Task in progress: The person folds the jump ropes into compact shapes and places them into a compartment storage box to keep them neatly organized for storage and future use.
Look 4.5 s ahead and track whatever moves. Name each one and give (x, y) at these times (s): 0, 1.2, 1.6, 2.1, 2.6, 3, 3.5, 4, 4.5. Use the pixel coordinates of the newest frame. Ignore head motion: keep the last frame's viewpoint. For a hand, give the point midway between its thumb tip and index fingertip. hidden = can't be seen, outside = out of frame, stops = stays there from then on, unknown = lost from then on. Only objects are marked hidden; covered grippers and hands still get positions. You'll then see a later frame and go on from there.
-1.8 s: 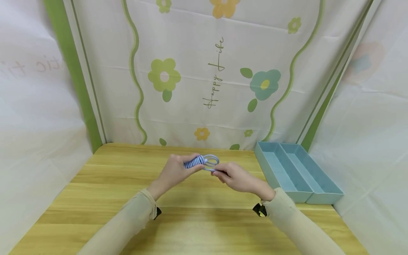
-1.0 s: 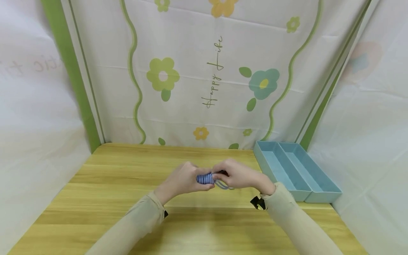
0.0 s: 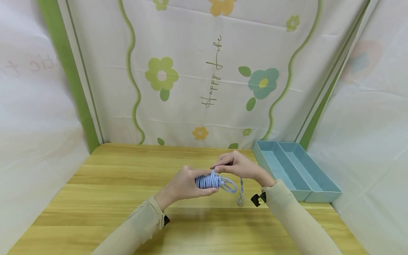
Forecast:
light blue jump rope: (209, 182) (199, 164) (197, 163) (196, 163) (194, 162) (201, 166) (203, 169) (206, 173) (208, 181)
left hand: (216, 185) (204, 163) (202, 164) (201, 165) (199, 165) (205, 169) (208, 173) (211, 177) (214, 186)
right hand: (214, 171) (208, 180) (206, 179) (211, 184) (216, 187) (220, 183) (223, 182) (222, 182) (216, 185)

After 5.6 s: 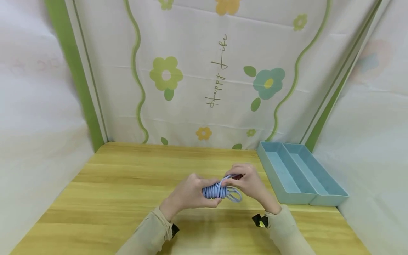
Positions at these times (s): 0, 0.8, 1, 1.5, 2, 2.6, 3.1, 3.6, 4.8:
light blue jump rope: (215, 191) (213, 187) (214, 188) (215, 187) (213, 179) (210, 174) (210, 174) (203, 164) (206, 169)
left hand: (221, 194) (218, 192) (219, 191) (221, 188) (216, 181) (214, 172) (215, 174) (207, 166) (212, 170)
right hand: (223, 184) (224, 177) (225, 174) (226, 174) (225, 174) (223, 180) (222, 184) (232, 172) (231, 166)

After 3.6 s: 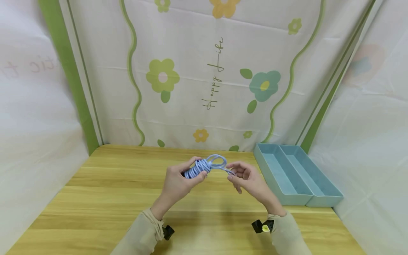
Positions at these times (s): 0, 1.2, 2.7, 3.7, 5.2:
light blue jump rope: (200, 167) (203, 172) (205, 175) (200, 169) (203, 163)
left hand: (203, 169) (208, 172) (211, 178) (201, 169) (204, 160)
right hand: (228, 174) (228, 168) (221, 175) (218, 187) (209, 189)

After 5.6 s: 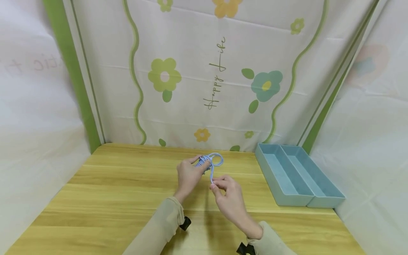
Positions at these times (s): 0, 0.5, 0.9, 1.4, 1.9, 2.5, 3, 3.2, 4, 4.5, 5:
light blue jump rope: (205, 161) (203, 158) (206, 158) (208, 158) (208, 158) (209, 157) (217, 159) (220, 160) (226, 163) (228, 165) (229, 166)
left hand: (206, 159) (204, 156) (208, 156) (211, 157) (211, 155) (208, 153) (209, 156) (213, 159) (219, 164) stops
right hand: (209, 187) (214, 183) (223, 171) (221, 172) (215, 172) (212, 169) (214, 167) (215, 167) (220, 169) (222, 171) (225, 174)

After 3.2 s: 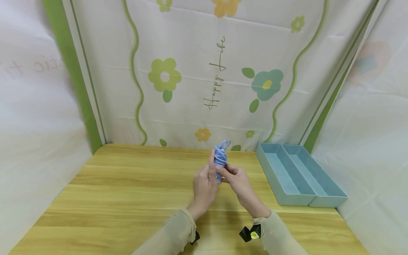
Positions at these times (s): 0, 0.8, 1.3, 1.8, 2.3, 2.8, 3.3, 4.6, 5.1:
light blue jump rope: (220, 160) (227, 163) (228, 165) (230, 166) (238, 170) (262, 169) (285, 165) (284, 177) (283, 177)
left hand: (213, 159) (220, 164) (220, 166) (220, 166) (211, 169) (201, 178) (195, 177) (195, 180) (196, 181)
right hand: (216, 167) (220, 169) (223, 171) (226, 173) (235, 178) (261, 178) (286, 174) (288, 184) (286, 182)

